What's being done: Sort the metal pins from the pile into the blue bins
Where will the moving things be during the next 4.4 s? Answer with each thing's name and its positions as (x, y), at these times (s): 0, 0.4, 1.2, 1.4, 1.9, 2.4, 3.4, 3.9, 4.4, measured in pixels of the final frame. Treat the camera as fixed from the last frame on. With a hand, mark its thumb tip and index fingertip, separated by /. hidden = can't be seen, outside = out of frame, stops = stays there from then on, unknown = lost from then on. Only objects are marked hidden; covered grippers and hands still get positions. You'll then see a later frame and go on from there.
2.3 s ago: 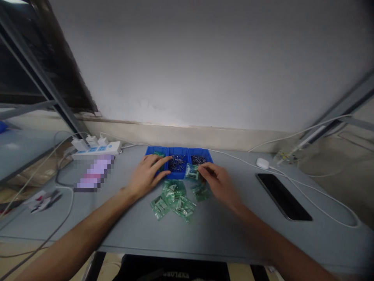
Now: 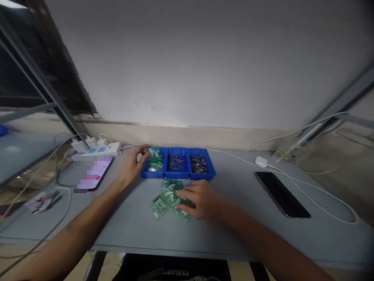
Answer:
small green plastic packet: (182, 209) (183, 208) (185, 203) (185, 186) (182, 181) (178, 181) (181, 178) (180, 179) (155, 152)
left hand: (150, 152)/(150, 146) (151, 153)/(155, 152) (172, 187)/(183, 184) (171, 188)/(184, 187) (171, 187)/(178, 186) (170, 178)/(173, 178) (167, 177)/(175, 176) (172, 181)/(176, 177) (151, 152)/(148, 147)
right hand: (178, 204)/(180, 198) (180, 227)/(181, 204) (185, 208)/(187, 211) (186, 191)/(184, 193) (190, 181)/(182, 179) (187, 188)/(176, 186) (192, 183)/(183, 178) (186, 183)/(183, 181) (180, 189)/(179, 189)

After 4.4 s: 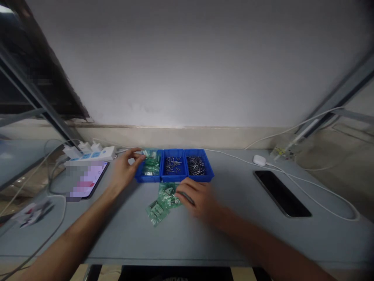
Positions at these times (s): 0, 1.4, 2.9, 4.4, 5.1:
small green plastic packet: (169, 194) (169, 197) (173, 181) (173, 181) (153, 160)
left hand: (146, 156)/(144, 151) (154, 168)/(152, 170) (164, 182)/(168, 183) (163, 178)/(163, 177) (149, 160)/(151, 155)
right hand: (177, 194)/(176, 194) (175, 198)/(172, 198) (185, 191)/(173, 186) (185, 188)/(182, 186) (173, 219)/(169, 203)

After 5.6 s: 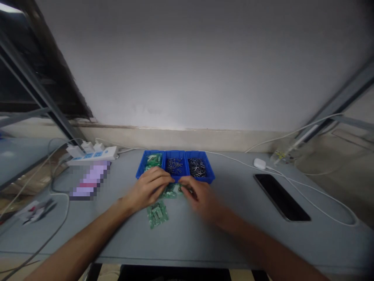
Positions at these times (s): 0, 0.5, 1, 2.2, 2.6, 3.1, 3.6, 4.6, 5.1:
small green plastic packet: (176, 188) (177, 187) (177, 180) (154, 161) hidden hidden hidden hidden hidden
small green plastic packet: (169, 193) (169, 193) (169, 193) (169, 193) (170, 194) (177, 188) (175, 184) (176, 181) (175, 185)
left hand: (168, 185)/(176, 182) (169, 187)/(174, 186) (166, 181)/(174, 177) (152, 167)/(155, 167) (157, 167)/(154, 173) (166, 185)/(174, 183) (167, 185)/(168, 181) (164, 179)/(173, 178) (171, 185)/(168, 186)
right hand: (182, 189)/(179, 186) (186, 188)/(181, 187) (187, 187)/(178, 178) (174, 205)/(168, 201) (174, 202)/(169, 200) (181, 187)/(177, 181) (186, 190)/(181, 188) (188, 188)/(181, 185) (182, 190)/(189, 196)

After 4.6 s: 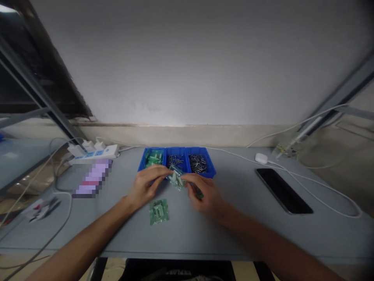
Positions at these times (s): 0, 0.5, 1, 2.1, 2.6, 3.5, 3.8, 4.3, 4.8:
small green plastic packet: (176, 177) (176, 181) (153, 159) hidden hidden hidden hidden hidden hidden
small green plastic packet: (159, 212) (159, 212) (158, 212) (178, 195) (170, 174) (177, 183) (178, 180) (178, 180) (147, 149)
left hand: (165, 176)/(174, 174) (171, 181)/(169, 182) (150, 161)/(147, 166) (172, 190)/(179, 188) (170, 180)/(170, 168) (166, 182)/(178, 174) (170, 180)/(171, 182) (172, 182)/(173, 179) (142, 147)/(141, 148)
right hand: (189, 184)/(181, 180) (183, 186)/(190, 192) (165, 242)/(153, 216) (182, 178)/(179, 183) (185, 189)/(175, 182) (185, 181)/(181, 182) (185, 180)/(185, 181) (185, 179)/(184, 184) (185, 195)/(193, 190)

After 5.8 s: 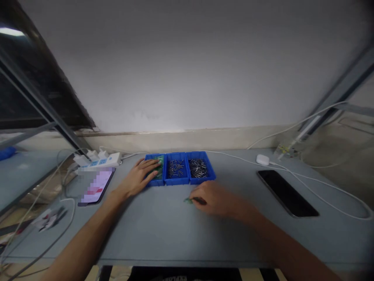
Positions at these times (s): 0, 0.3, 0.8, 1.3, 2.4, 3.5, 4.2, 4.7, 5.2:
blue plastic bin: (177, 169) (177, 169) (177, 169) (177, 169) (177, 169) (177, 169) (177, 169) (178, 169) (189, 184)
blue plastic bin: (200, 167) (200, 167) (200, 167) (200, 167) (200, 167) (200, 167) (200, 167) (201, 168) (216, 183)
bunch of thin metal pins: (176, 168) (176, 168) (176, 168) (176, 168) (176, 168) (176, 168) (176, 168) (177, 169) (188, 185)
bunch of thick metal pins: (198, 168) (198, 168) (198, 168) (198, 168) (198, 168) (198, 168) (198, 168) (199, 169) (214, 184)
small green plastic packet: (191, 200) (185, 186) (181, 192) (176, 194) (179, 189) (177, 189) (155, 165) hidden hidden
left hand: (158, 173)/(163, 164) (160, 177)/(164, 161) (170, 193)/(177, 191) (169, 192)/(176, 189) (170, 192)/(178, 184) (171, 190)/(173, 188) (155, 167)/(154, 157) (169, 184)/(182, 152) (183, 206)/(197, 165)
right hand: (198, 200)/(201, 209) (190, 183)/(190, 192) (183, 185)/(183, 181) (182, 188)/(181, 188) (184, 188)/(183, 185) (180, 191)/(188, 199) (207, 167)/(207, 156) (209, 189)/(201, 152) (226, 207)/(214, 163)

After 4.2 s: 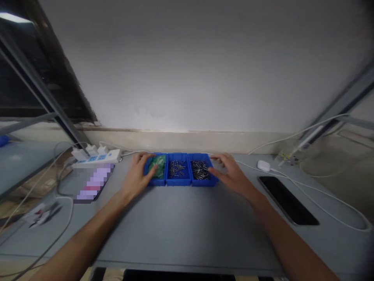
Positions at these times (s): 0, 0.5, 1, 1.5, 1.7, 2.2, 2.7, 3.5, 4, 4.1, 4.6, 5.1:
blue plastic bin: (179, 169) (180, 170) (191, 186) (192, 210) (194, 211) (179, 213) (181, 210) (175, 206) (179, 206) (175, 207) (173, 206) (165, 208)
blue plastic bin: (202, 169) (203, 170) (218, 186) (227, 211) (230, 210) (216, 208) (209, 209) (212, 205) (209, 204) (210, 204) (214, 203) (223, 203)
bunch of thin metal pins: (178, 169) (179, 170) (190, 187) (189, 207) (190, 208) (181, 213) (185, 213) (192, 213) stops
bunch of thick metal pins: (200, 170) (201, 171) (215, 187) (223, 213) (226, 213) (217, 210) (198, 213) stops
left hand: (157, 166)/(156, 156) (170, 185)/(184, 153) (184, 208)/(200, 167) (178, 260)/(176, 184) (182, 251)/(182, 181) (173, 247)/(171, 177) (183, 253)/(184, 185) (182, 238)/(186, 188) (181, 243)/(187, 190) (180, 242)/(186, 189) (175, 242)/(182, 189) (168, 243)/(176, 191)
right hand: (210, 169)/(210, 158) (210, 192)/(204, 154) (227, 211)/(217, 166) (244, 252)/(227, 185) (242, 247)/(228, 184) (232, 241)/(220, 177) (219, 257)/(208, 177) (213, 242)/(207, 178) (215, 240)/(208, 176) (215, 239)/(208, 176) (220, 238)/(211, 175) (230, 236)/(219, 175)

